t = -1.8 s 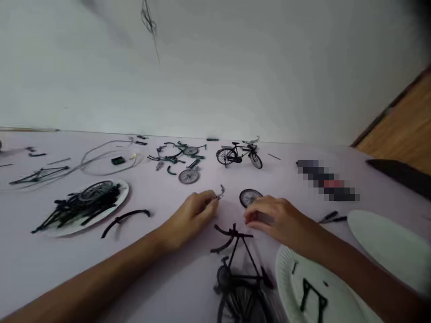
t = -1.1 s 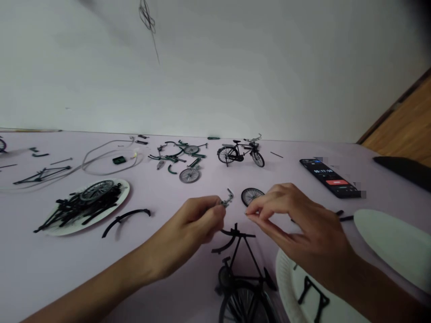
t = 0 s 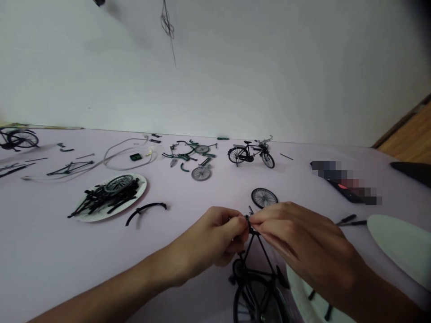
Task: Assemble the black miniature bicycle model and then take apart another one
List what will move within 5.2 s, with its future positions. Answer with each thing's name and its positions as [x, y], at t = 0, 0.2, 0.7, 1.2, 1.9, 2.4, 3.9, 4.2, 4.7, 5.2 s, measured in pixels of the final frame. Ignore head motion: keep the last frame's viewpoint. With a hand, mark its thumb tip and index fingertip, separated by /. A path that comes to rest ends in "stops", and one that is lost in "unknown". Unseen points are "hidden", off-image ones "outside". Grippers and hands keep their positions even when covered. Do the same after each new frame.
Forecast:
small silver handlebar: [249, 216] [249, 217] [249, 219] [255, 220] [264, 209] [273, 230] [248, 204] [226, 184] [235, 173] [244, 182]
small black-handled screwdriver: hidden hidden hidden hidden hidden hidden hidden [307, 221] [322, 200] [280, 199]
left hand: [252, 221]/[243, 241] [249, 221]/[241, 241] [252, 226]/[242, 239] [255, 225]/[249, 241] [264, 215]/[259, 245] [262, 242]/[266, 256] [247, 215]/[232, 231] [225, 191]/[216, 203] [237, 179]/[230, 193] [244, 189]/[235, 201]
right hand: [267, 234]/[257, 240] [264, 235]/[256, 240] [262, 236]/[253, 244] [273, 241]/[256, 246] [266, 224]/[262, 203] [271, 238]/[286, 242] [281, 201]/[268, 193] [315, 218]/[311, 216] [317, 206]/[323, 208] [281, 202]/[278, 199]

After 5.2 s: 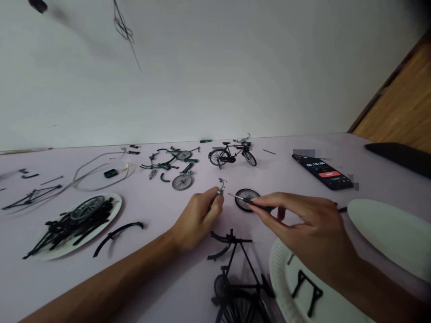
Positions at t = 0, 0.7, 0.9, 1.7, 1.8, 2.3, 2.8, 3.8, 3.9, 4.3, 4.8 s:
small silver handlebar: [222, 188] [224, 189] [224, 190] [227, 195] [227, 194] [233, 199] stops
small black-handled screwdriver: [255, 204] [252, 205] [251, 207] [251, 204] [251, 204] [247, 209] [245, 209] [245, 210] [253, 211] [246, 210] [252, 212]
left hand: [221, 196]/[213, 210] [225, 197]/[218, 214] [225, 196]/[217, 214] [226, 203]/[222, 220] [228, 203]/[223, 220] [232, 208]/[225, 224] stops
right hand: [256, 207]/[252, 204] [256, 209]/[255, 210] [255, 211]/[254, 211] [255, 206]/[253, 210] [254, 207]/[250, 208] [249, 209]/[264, 225] [248, 209]/[263, 224] [247, 209]/[260, 220] [248, 211]/[256, 215] [247, 207]/[259, 219] [247, 212]/[252, 219]

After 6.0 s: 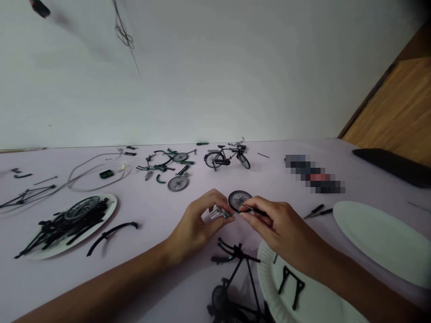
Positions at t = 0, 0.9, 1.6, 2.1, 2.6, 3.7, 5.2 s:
small silver handlebar: [220, 214] [231, 211] [224, 211] [226, 209] [227, 210] [226, 211] [226, 216]
small black-handled screwdriver: [255, 212] [257, 211] [259, 204] [255, 212] [255, 213] [254, 213] [256, 216]
left hand: [235, 217]/[233, 216] [228, 207]/[240, 208] [234, 215]/[233, 208] [235, 216]/[229, 210] [237, 218]/[229, 215] stops
right hand: [243, 214]/[239, 214] [245, 212]/[243, 219] [250, 202]/[250, 206] [249, 215]/[242, 216] [248, 215]/[242, 215] [250, 217]/[242, 217] [244, 213]/[245, 228]

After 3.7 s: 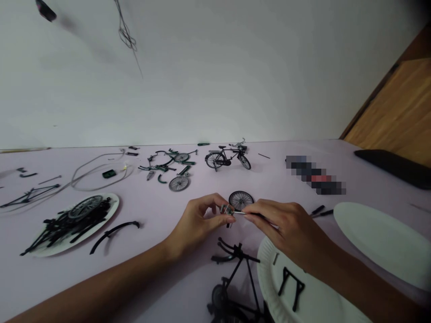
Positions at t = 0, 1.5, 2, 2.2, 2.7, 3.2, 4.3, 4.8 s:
small silver handlebar: [227, 211] [226, 216] [229, 217] [228, 216] [230, 221] [224, 210] [236, 217] [244, 212]
small black-handled screwdriver: [254, 214] [257, 216] [258, 215] [252, 219] [255, 219] [267, 203] hidden hidden
left hand: [237, 218]/[231, 214] [237, 218]/[230, 217] [235, 218]/[234, 215] [237, 221]/[233, 216] [233, 220]/[236, 216] [226, 212]/[233, 212] [234, 222]/[237, 216] [233, 219]/[237, 217]
right hand: [250, 217]/[243, 217] [244, 213]/[245, 228] [245, 211]/[244, 227] [246, 223]/[239, 225] [242, 215]/[241, 232] [262, 204]/[257, 208] [245, 222]/[244, 219] [251, 213]/[248, 212]

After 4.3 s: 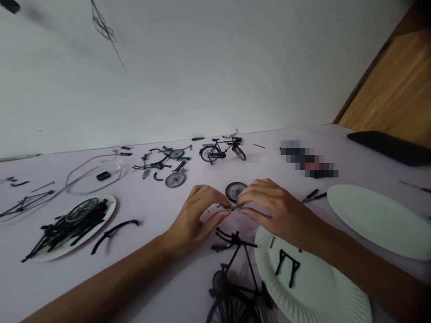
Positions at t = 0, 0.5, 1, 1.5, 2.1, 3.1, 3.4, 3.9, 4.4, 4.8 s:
small silver handlebar: [231, 207] [239, 202] [234, 202] [256, 197] [252, 218] [250, 221] [248, 229] [248, 237] [250, 248] [246, 250]
black bicycle frame with rear wheel: [238, 272] [238, 272] [238, 272] [238, 272] [232, 252] [232, 253] [228, 257] [228, 265] [228, 270] [224, 271]
left hand: [229, 212]/[232, 207] [229, 209]/[233, 208] [227, 206]/[230, 210] [218, 236]/[225, 226] [212, 226]/[215, 230] [211, 227]/[214, 230] [212, 230]/[214, 234] [216, 237]/[218, 241] [218, 240]/[223, 245] [217, 238]/[222, 246]
right hand: [241, 211]/[239, 208] [245, 202]/[242, 201] [234, 213]/[232, 198] [251, 200]/[248, 198] [248, 223]/[242, 219] [247, 227]/[245, 226] [243, 228]/[242, 229] [245, 247]/[238, 233] [245, 255]/[235, 240] [246, 258]/[232, 240]

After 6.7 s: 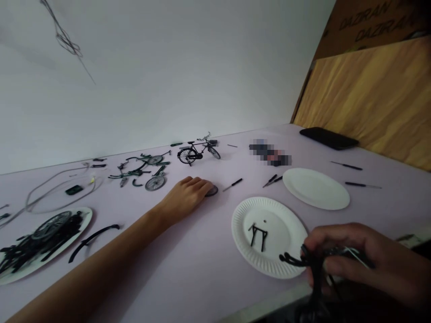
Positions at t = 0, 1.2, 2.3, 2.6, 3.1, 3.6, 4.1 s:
small silver handlebar: [352, 255] [247, 192] [241, 230] [242, 239] [231, 232] [231, 236] [232, 232]
black bicycle frame with rear wheel: [320, 283] [243, 225] [225, 248] [225, 247] [209, 241] stops
loose spoked bicycle wheel: [209, 190] [186, 206] [199, 234] [201, 238] [194, 225] stops
left hand: [209, 194]/[215, 189] [190, 197]/[193, 196] [200, 212]/[207, 221] [205, 219]/[201, 231] [194, 205]/[194, 220] [195, 207]/[199, 219] [193, 206]/[197, 219]
right hand: [319, 256]/[304, 255] [230, 197]/[226, 196] [226, 245]/[215, 222] [230, 218]/[212, 219] [199, 226]/[202, 236] [200, 229]/[207, 240] [199, 225]/[207, 236]

